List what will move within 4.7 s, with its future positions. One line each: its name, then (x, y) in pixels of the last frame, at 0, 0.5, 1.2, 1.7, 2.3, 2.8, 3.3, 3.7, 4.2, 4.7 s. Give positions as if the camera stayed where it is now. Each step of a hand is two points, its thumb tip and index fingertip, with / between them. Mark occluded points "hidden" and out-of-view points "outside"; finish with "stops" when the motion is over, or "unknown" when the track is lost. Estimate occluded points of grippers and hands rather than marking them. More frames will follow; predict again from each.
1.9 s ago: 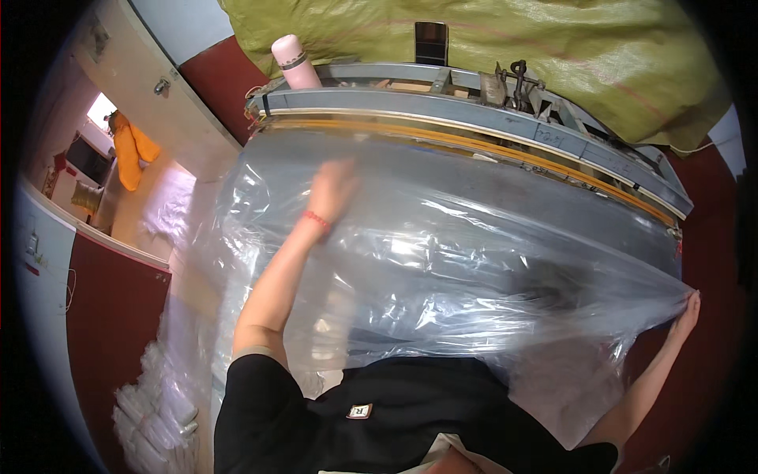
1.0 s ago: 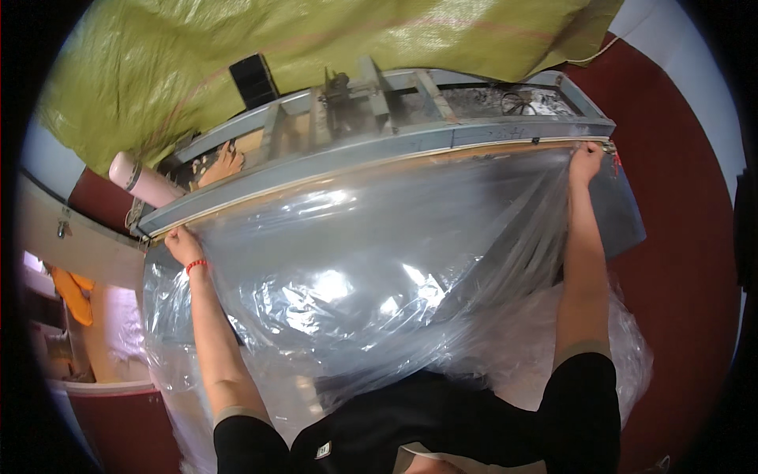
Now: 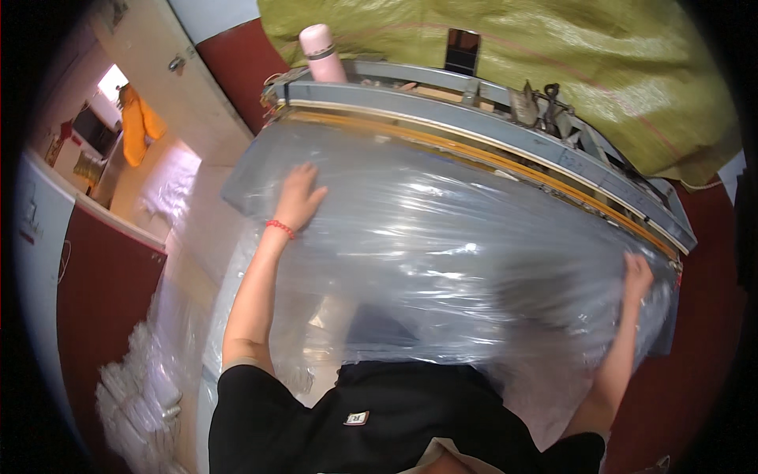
large clear plastic sheet: (438, 273) (448, 286) (445, 293) (444, 287) (481, 270) (490, 269) (519, 300) (496, 311) (482, 293) (481, 313)
left hand: (320, 189)/(313, 171) (341, 198)/(338, 171) (338, 219)/(331, 189) (325, 164)/(322, 163) (312, 116)/(314, 122) (300, 116)/(305, 120) (261, 204)/(254, 196) (403, 345)/(412, 340) (330, 164)/(341, 129) (515, 210)/(507, 206)
right hand: (630, 255)/(631, 260) (655, 299)/(655, 307) (657, 298)/(657, 307) (658, 298)/(657, 308) (653, 240)/(652, 243) (658, 245)/(658, 247) (670, 331)/(678, 341) (672, 286)/(672, 287) (593, 203)/(592, 205) (576, 210)/(569, 200)

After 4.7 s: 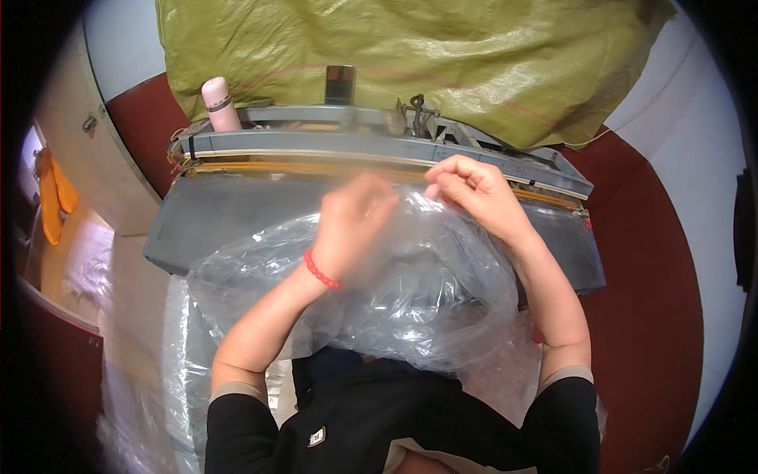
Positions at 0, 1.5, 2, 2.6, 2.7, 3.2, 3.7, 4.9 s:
large clear plastic sheet: (391, 290) (382, 286) (448, 279) (456, 297) (457, 295) (409, 326) (355, 289) (380, 297)
left hand: (393, 201)/(386, 200) (197, 206)/(190, 198) (191, 163)/(185, 163) (545, 326)/(540, 315) (545, 324)/(542, 321) (163, 256)/(160, 226) (167, 172)/(173, 140) (264, 202)/(256, 174)
right hand: (441, 184)/(435, 180) (587, 250)/(589, 253) (583, 241)/(587, 247) (584, 245)/(584, 251) (582, 243)/(583, 249) (589, 247)/(590, 251) (591, 248)/(591, 254) (630, 275)/(627, 271)

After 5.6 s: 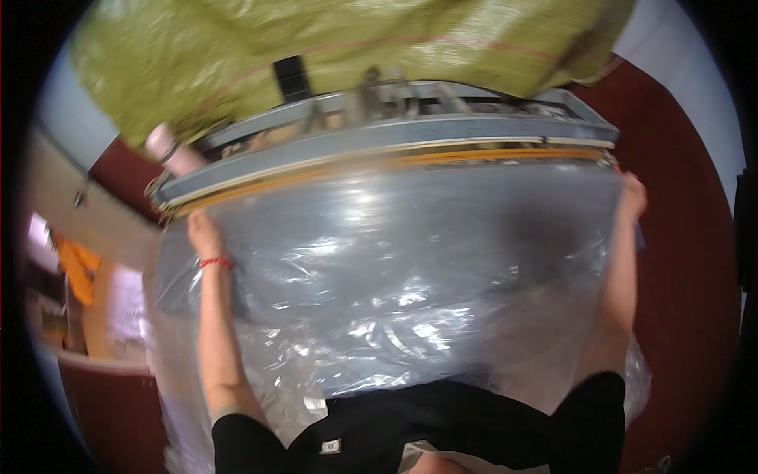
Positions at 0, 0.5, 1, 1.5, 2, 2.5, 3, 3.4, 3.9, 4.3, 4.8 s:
large clear plastic sheet: (409, 284) (413, 264) (406, 272) (360, 307) (353, 344) (385, 354) (430, 293) (468, 290) (486, 298) (472, 304) (373, 316)
left hand: (202, 212)/(210, 212) (196, 201)/(199, 207) (191, 207)/(193, 208) (198, 257)/(198, 253) (218, 333)/(218, 325) (162, 323)/(164, 319) (186, 243)/(177, 236) (244, 199)/(246, 194) (607, 256)/(601, 251) (284, 377)/(285, 331) (150, 272)/(141, 263)
right hand: (630, 174)/(627, 176) (586, 151)/(587, 157) (589, 149)/(585, 155) (607, 153)/(614, 143) (312, 248)/(319, 248) (664, 230)/(663, 234) (636, 219)/(637, 223) (627, 208)/(632, 213) (630, 211)/(631, 214) (632, 213)/(635, 216) (629, 206)/(633, 209)

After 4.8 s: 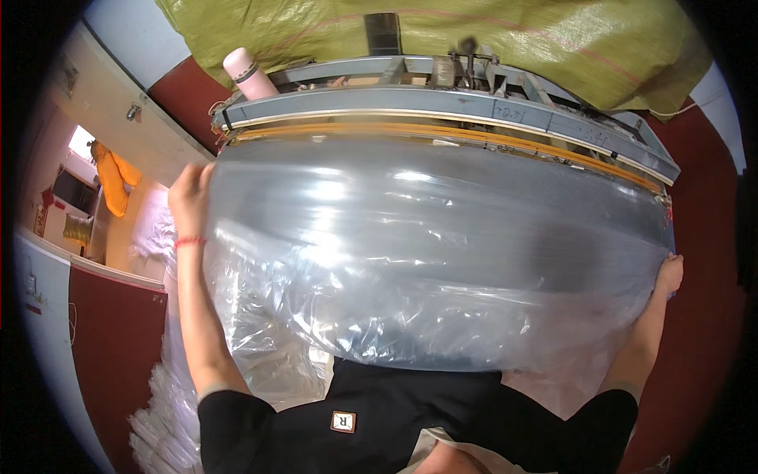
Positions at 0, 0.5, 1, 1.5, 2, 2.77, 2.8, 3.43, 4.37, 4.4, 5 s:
large clear plastic sheet: (420, 273) (437, 274) (444, 274) (470, 254) (473, 246) (422, 260) (413, 262) (424, 284) (480, 286) (486, 281) (492, 284)
left hand: (206, 178)/(200, 167) (351, 208)/(349, 173) (349, 165)/(342, 163) (287, 136)/(290, 141) (278, 130)/(278, 136) (296, 163)/(296, 157) (298, 169)/(296, 162) (278, 281)/(277, 278) (229, 170)/(220, 171) (229, 169)/(221, 173) (532, 338)/(540, 328)
right hand: (673, 254)/(676, 258) (675, 256)/(678, 262) (695, 277)/(692, 275) (663, 205)/(665, 209) (652, 189)/(653, 194) (655, 171)/(660, 162) (625, 143)/(630, 130) (586, 192)/(586, 192) (676, 266)/(677, 272) (676, 265)/(678, 272) (671, 255)/(673, 260)

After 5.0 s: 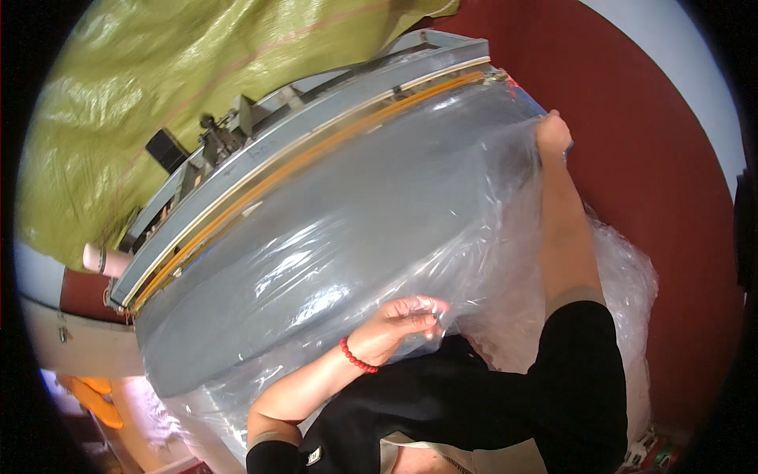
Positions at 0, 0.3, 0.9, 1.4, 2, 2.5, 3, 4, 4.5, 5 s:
large clear plastic sheet: (379, 284) (345, 294) (339, 309) (337, 317) (346, 307) (338, 274) (328, 263) (312, 337) (279, 365) (310, 333)
left hand: (426, 315)/(435, 297) (131, 339)/(126, 299) (167, 351)/(170, 341) (204, 352)/(188, 348) (197, 296)/(192, 295) (152, 294)/(156, 299) (146, 294)/(148, 299) (203, 285)/(209, 287) (207, 313)/(196, 317) (231, 374)/(233, 372)
right hand: (544, 118)/(551, 120) (548, 120)/(557, 121) (557, 121)/(565, 122) (556, 117)/(562, 119) (571, 114)/(568, 117) (494, 88)/(497, 89) (487, 79)/(489, 81) (450, 93)/(448, 82) (221, 309)/(222, 310) (334, 159)/(330, 165)

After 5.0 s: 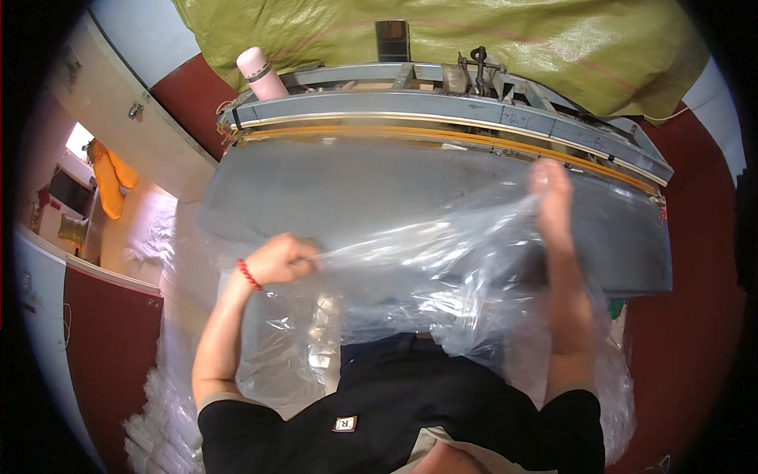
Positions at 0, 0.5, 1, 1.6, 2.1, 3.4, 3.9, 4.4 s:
large clear plastic sheet: (432, 284) (414, 251) (478, 277) (518, 294) (502, 292) (431, 269) (432, 272) (465, 259)
left hand: (313, 267)/(315, 266) (196, 163)/(183, 156) (212, 169)/(206, 168) (559, 370)/(561, 370) (556, 378)/(565, 376) (319, 216)/(315, 184) (331, 168)/(324, 165) (302, 136)/(301, 140)
right hand: (543, 166)/(536, 168) (676, 248)/(675, 253) (664, 246)/(664, 249) (663, 247)/(662, 252) (660, 243)/(660, 245) (667, 246)/(668, 252) (680, 258)/(676, 255) (685, 235)/(681, 233)

